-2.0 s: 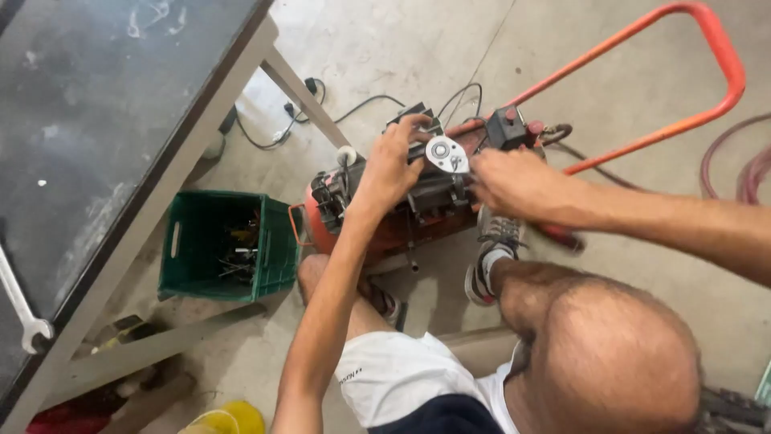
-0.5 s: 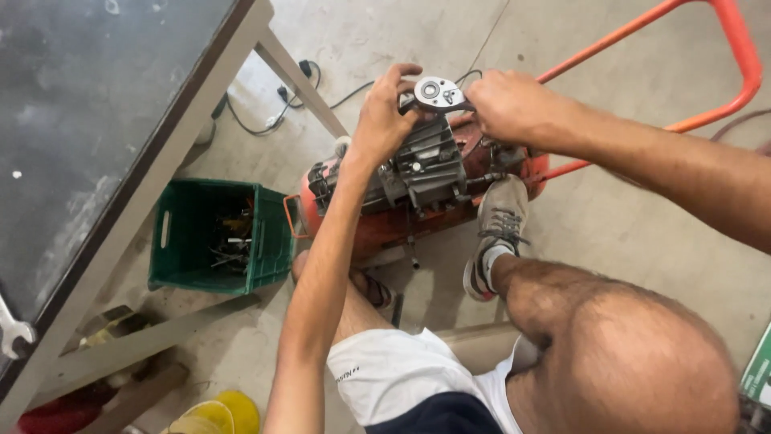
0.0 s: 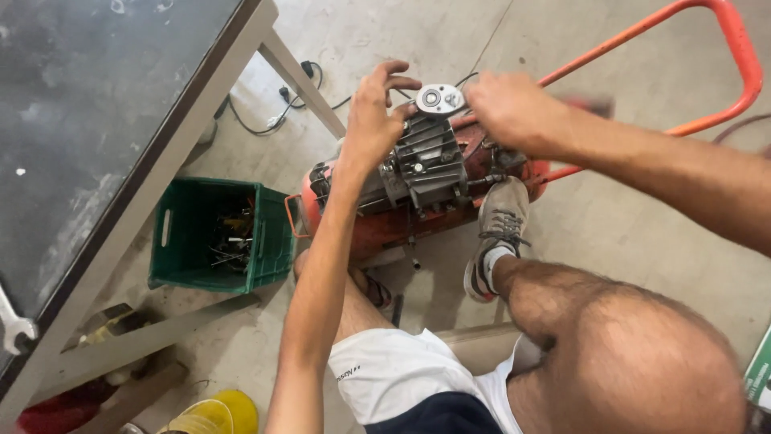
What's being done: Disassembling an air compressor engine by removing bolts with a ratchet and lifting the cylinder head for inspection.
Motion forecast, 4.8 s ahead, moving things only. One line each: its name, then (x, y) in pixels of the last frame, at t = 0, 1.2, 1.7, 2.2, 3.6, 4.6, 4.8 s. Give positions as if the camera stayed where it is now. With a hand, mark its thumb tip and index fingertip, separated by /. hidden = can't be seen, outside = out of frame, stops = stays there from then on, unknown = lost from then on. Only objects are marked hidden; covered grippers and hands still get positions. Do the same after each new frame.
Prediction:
ratchet wrench with red and black handle: (508, 105) (454, 162) (415, 54) (491, 194) (493, 146) (509, 92) (505, 83)
dark socket with extension: (410, 108) (388, 128) (385, 124) (404, 164) (404, 171) (412, 115) (414, 110)
left hand: (408, 110)/(405, 66) (390, 134)/(391, 93) (396, 128)/(386, 91) (404, 175)/(415, 142) (430, 173)/(413, 161) (411, 124)/(434, 109) (420, 119)/(432, 110)
right hand: (480, 107)/(485, 103) (431, 157)/(450, 154) (421, 76)/(404, 66) (465, 194)/(472, 182) (478, 155)/(475, 142) (509, 104)/(485, 94) (505, 103)/(477, 86)

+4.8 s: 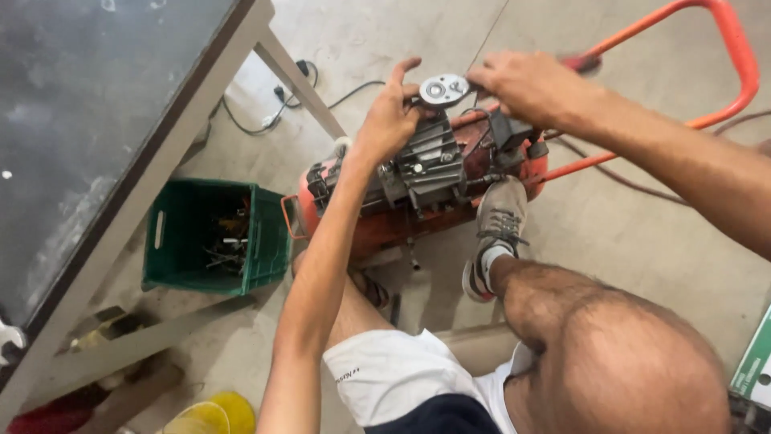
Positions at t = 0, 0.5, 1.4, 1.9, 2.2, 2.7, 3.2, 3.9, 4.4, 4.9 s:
ratchet wrench with red and black handle: (508, 76) (477, 162) (490, 152) (503, 61) (487, 137) (467, 145) (457, 164) (481, 72) (480, 134) (444, 43)
dark socket with extension: (416, 102) (418, 108) (420, 105) (417, 104) (406, 104) (391, 111) stops
left hand: (421, 111)/(434, 102) (436, 121)/(429, 56) (439, 112)/(433, 97) (441, 113)/(437, 98) (432, 109)/(419, 94) (407, 112)/(407, 98) (410, 115)/(414, 101) (417, 116)/(415, 100) (420, 114)/(407, 100) (427, 116)/(412, 96)
right hand: (507, 96)/(480, 78) (464, 149)/(482, 140) (479, 144)/(494, 150) (490, 84)/(486, 75) (467, 131)/(478, 132) (445, 136)/(458, 138) (436, 149)/(449, 162) (460, 88)/(453, 89) (468, 132)/(479, 131) (436, 63)/(433, 59)

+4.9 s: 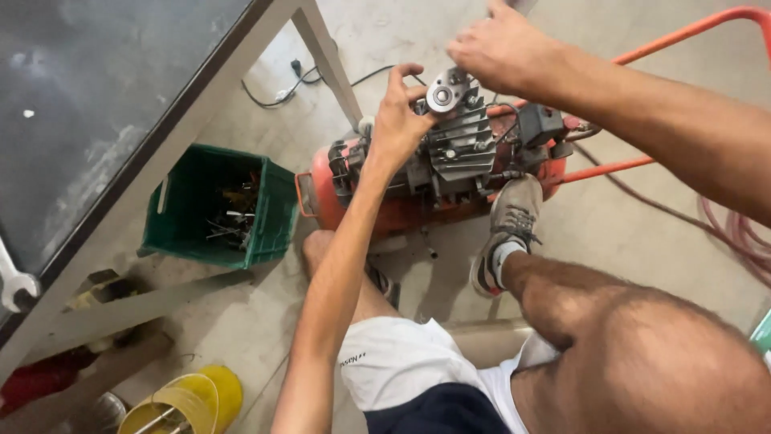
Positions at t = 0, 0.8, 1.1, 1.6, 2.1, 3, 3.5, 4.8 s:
ratchet wrench with red and black handle: (482, 42) (508, 58) (553, 132) (517, 192) (458, 68) (537, 98) (482, 68) (200, 39)
dark socket with extension: (422, 106) (427, 122) (455, 135) (454, 138) (447, 141) (452, 144) (458, 150) (360, 314)
left hand: (457, 114)/(443, 93) (446, 131)/(457, 106) (469, 153)/(471, 112) (457, 154)/(477, 87) (482, 148)/(452, 144) (483, 152)/(467, 135) (487, 155)/(473, 135) (368, 296)/(340, 283)
right hand: (471, 62)/(469, 57) (507, 74)/(503, 75) (538, 149)/(531, 132) (496, 193)/(524, 196) (475, 100)/(469, 94) (519, 121)/(523, 123) (489, 102)/(483, 95) (171, 69)/(142, 72)

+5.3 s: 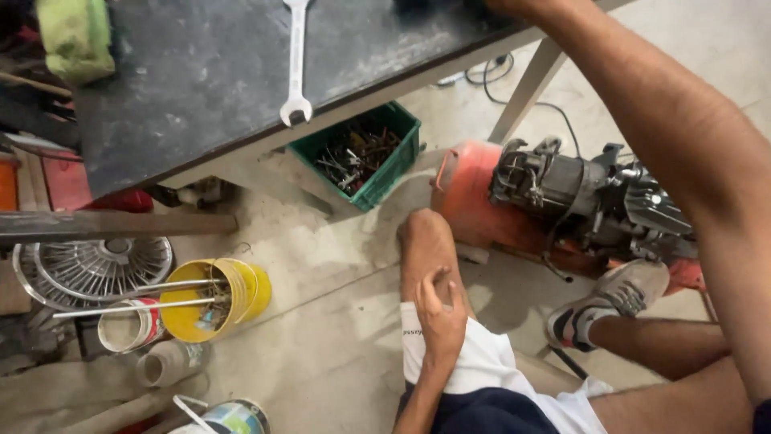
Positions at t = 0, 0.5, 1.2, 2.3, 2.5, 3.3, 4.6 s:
dark socket with extension: (443, 291) (445, 286) (454, 278) (456, 279) stops
left hand: (454, 287)/(447, 269) (455, 282)/(448, 266) (462, 277)/(458, 260) (463, 275)/(463, 261) (468, 274)/(467, 261) stops

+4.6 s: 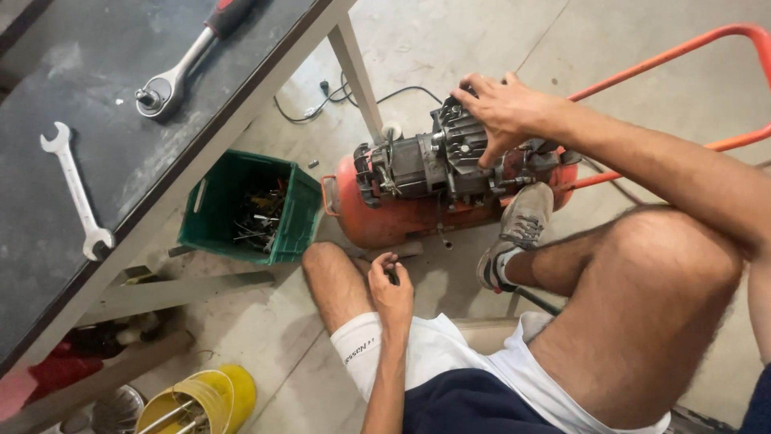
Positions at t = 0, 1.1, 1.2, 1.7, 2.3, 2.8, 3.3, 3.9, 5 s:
left hand: (399, 269)/(392, 256) (398, 269)/(391, 257) (398, 270)/(391, 258) (398, 270)/(391, 258) (397, 270)/(389, 258) (398, 271)/(390, 257) (397, 270)/(389, 258) (395, 270)/(390, 257) (458, 151)/(460, 139)
right hand: (485, 170)/(454, 85) (484, 171)/(458, 90) (483, 172)/(456, 89) (457, 113)/(464, 102) (463, 105)/(459, 102) (488, 97)/(501, 91) (488, 102)/(499, 95) (484, 111)/(492, 98) (490, 139)/(489, 132)

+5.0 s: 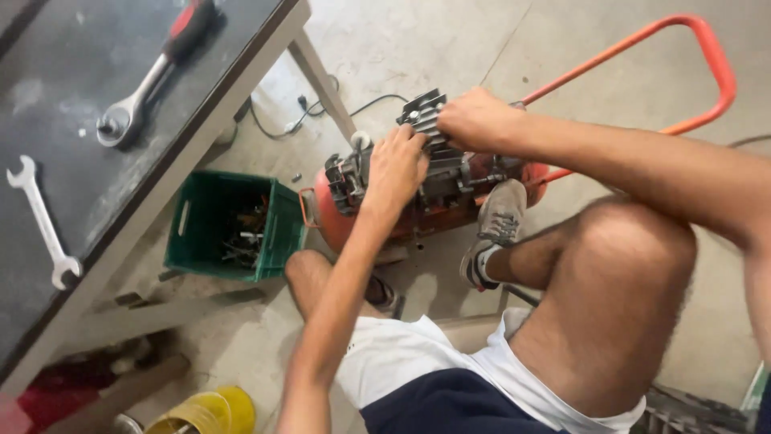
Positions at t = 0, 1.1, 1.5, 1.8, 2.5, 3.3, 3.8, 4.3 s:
left hand: (423, 154)/(424, 142) (412, 154)/(410, 146) (410, 155)/(410, 144) (410, 153)/(413, 140) (409, 149)/(408, 143) (407, 152)/(401, 146) (415, 151)/(404, 145) (406, 152)/(398, 146)
right hand: (455, 139)/(454, 132) (450, 132)/(450, 131) (450, 138)/(450, 132) (454, 137)/(447, 130) (439, 138)/(441, 125) (416, 130)/(426, 116) (413, 139)/(418, 124) (410, 140)/(415, 124)

